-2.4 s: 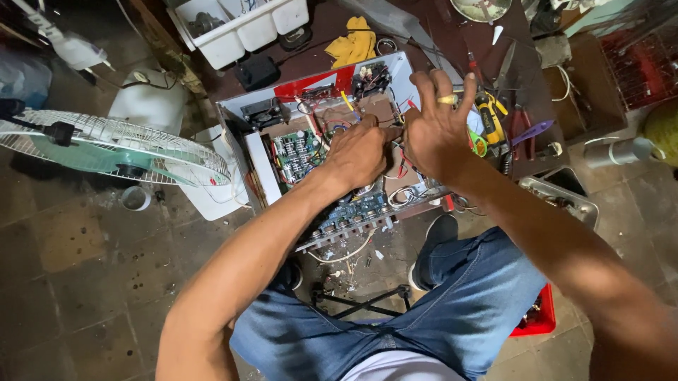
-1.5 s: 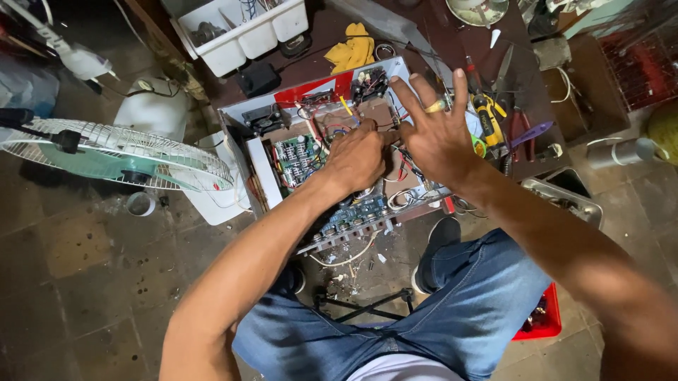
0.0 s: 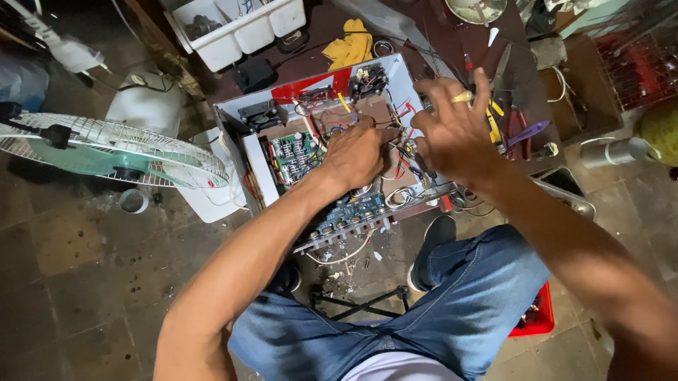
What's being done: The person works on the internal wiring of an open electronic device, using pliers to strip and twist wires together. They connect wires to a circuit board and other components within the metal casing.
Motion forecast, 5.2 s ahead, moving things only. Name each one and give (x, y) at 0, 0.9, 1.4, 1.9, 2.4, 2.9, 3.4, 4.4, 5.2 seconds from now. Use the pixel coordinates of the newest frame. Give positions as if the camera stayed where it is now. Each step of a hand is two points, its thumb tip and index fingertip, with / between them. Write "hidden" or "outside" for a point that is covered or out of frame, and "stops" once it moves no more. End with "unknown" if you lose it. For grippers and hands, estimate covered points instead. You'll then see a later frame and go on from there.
cigarette: (461, 97) (434, 94) (432, 93) (432, 91) (428, 91) (432, 89) (436, 86) (425, 90) (512, 100)
left hand: (373, 154)/(398, 134) (376, 162)/(379, 160) (372, 158)/(399, 134) (369, 158)/(396, 133) (368, 160)/(391, 140) (368, 160)/(396, 131) (371, 157)/(397, 135) (371, 156)/(398, 133) (383, 181)/(394, 146)
right hand: (420, 141)/(421, 127) (412, 137)/(417, 139) (412, 145)/(422, 149) (427, 154)/(424, 159) (426, 143)/(420, 136) (421, 146)/(425, 157) (426, 144)/(423, 147) (421, 138)/(422, 138) (437, 125)/(442, 111)

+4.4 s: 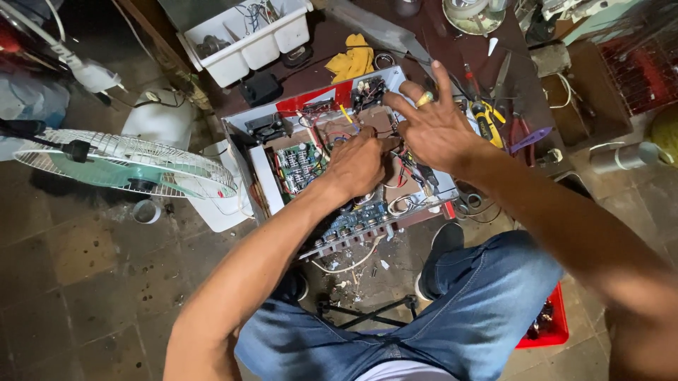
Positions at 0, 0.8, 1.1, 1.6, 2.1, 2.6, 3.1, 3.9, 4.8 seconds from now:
cigarette: (424, 99) (509, 107) (529, 119) (562, 139) hidden hidden hidden hidden hidden
left hand: (373, 164)/(399, 141) (384, 188)/(395, 153) (358, 148)/(371, 129) (162, 131)/(171, 125) (130, 160)/(138, 150) (112, 170)/(116, 160) (103, 176)/(104, 188) (96, 189)/(96, 204) (98, 185)/(100, 201)
right hand: (421, 145)/(422, 146) (436, 132)/(441, 119) (561, 125)/(563, 131) (559, 143)/(549, 160) (544, 132)/(547, 147) (543, 135)/(541, 147) (551, 145)/(548, 153) (543, 139)/(539, 149) (536, 138)/(533, 148)

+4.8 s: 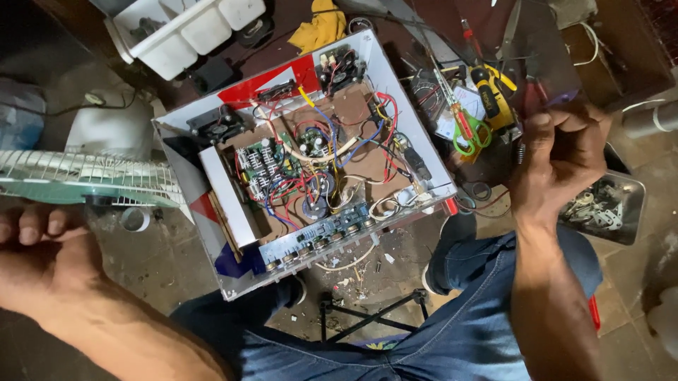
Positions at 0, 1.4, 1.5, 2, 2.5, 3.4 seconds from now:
white power cord with plug: (353, 262) (343, 259) (341, 264) (323, 275) (282, 369) (218, 360)
left hand: outside outside outside outside/(17, 219) outside/(2, 155) outside
right hand: (540, 115)/(537, 127) (363, 234)/(366, 234) (360, 240)/(362, 241) (320, 303)/(320, 289) outside outside/(209, 357)

